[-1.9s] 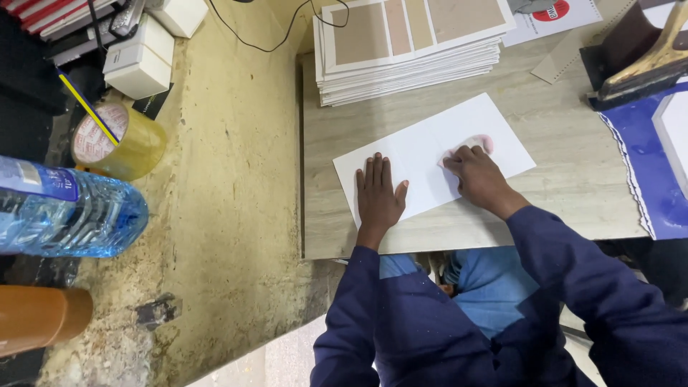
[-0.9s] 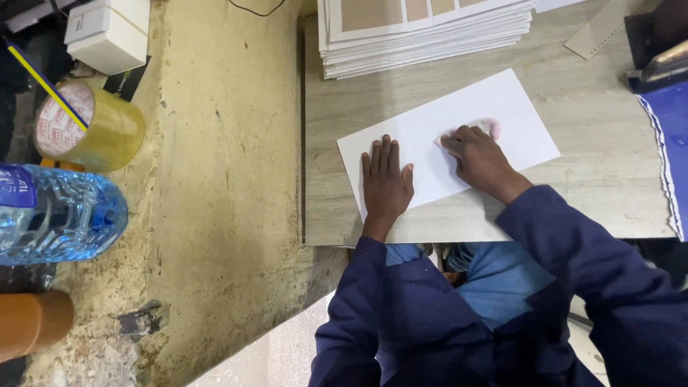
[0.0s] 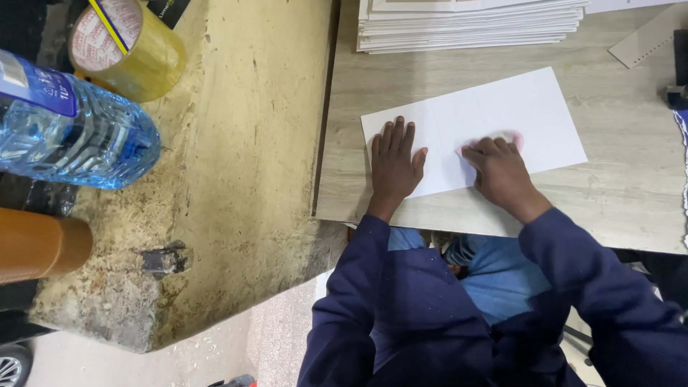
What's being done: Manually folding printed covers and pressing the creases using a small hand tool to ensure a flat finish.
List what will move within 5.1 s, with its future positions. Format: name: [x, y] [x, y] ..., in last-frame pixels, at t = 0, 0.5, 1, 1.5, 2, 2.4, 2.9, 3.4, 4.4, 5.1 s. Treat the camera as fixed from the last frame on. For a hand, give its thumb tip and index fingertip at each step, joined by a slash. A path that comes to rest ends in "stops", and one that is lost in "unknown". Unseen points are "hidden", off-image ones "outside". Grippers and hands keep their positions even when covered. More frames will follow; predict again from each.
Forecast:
small pink and white cloth pad: [497, 145] [469, 118] [474, 139] [530, 103] [549, 93] [504, 136] [514, 125] [569, 84] [459, 136] [420, 183]
left hand: [426, 150]/[412, 126] [425, 149]/[412, 127] [425, 149]/[414, 127] [424, 150]/[415, 129] [424, 149]/[415, 128] [424, 148]/[415, 128] [422, 147]/[413, 126] [420, 150]/[412, 130] [397, 141]/[396, 123] [396, 144]/[392, 120]
right hand: [478, 168]/[464, 153] [448, 140]/[436, 130] [451, 154]/[438, 143] [517, 103]/[515, 93] [534, 98]/[527, 87] [504, 131]/[496, 117] [506, 132]/[497, 122] [548, 103]/[541, 94] [442, 140]/[445, 138] [399, 191]/[402, 185]

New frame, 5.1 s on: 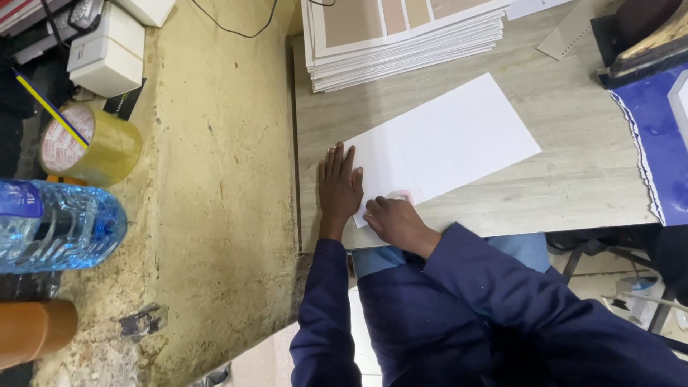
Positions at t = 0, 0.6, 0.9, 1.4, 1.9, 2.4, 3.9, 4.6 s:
small pink and white cloth pad: [391, 201] [383, 163] [393, 165] [384, 135] [437, 101] [383, 210] [517, 135] [410, 169]
left hand: [360, 169]/[353, 148] [344, 165]/[341, 150] [368, 197]/[364, 179] [433, 212]/[422, 192] [368, 188]/[360, 166] [359, 178]/[349, 157] [355, 179]/[357, 160] [363, 184]/[359, 164]
right hand: [373, 212]/[375, 205] [375, 170]/[372, 161] [377, 180]/[380, 174] [371, 143]/[378, 142] [421, 103]/[434, 104] [371, 219]/[373, 210] [502, 133]/[514, 138] [397, 170]/[398, 168]

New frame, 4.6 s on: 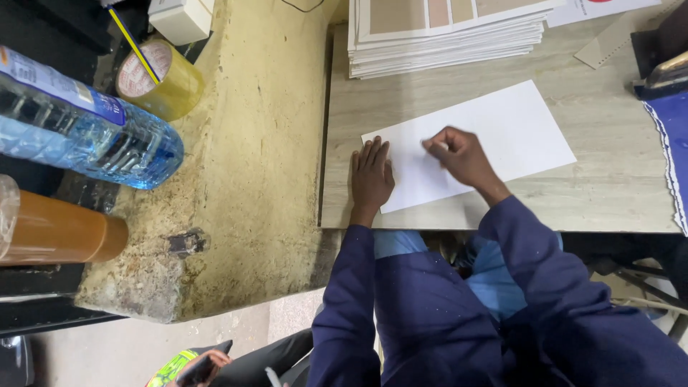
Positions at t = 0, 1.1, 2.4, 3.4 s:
small pink and white cloth pad: [442, 143] [451, 69] stops
right hand: [427, 147]/[427, 146] [414, 149]/[433, 105] unknown

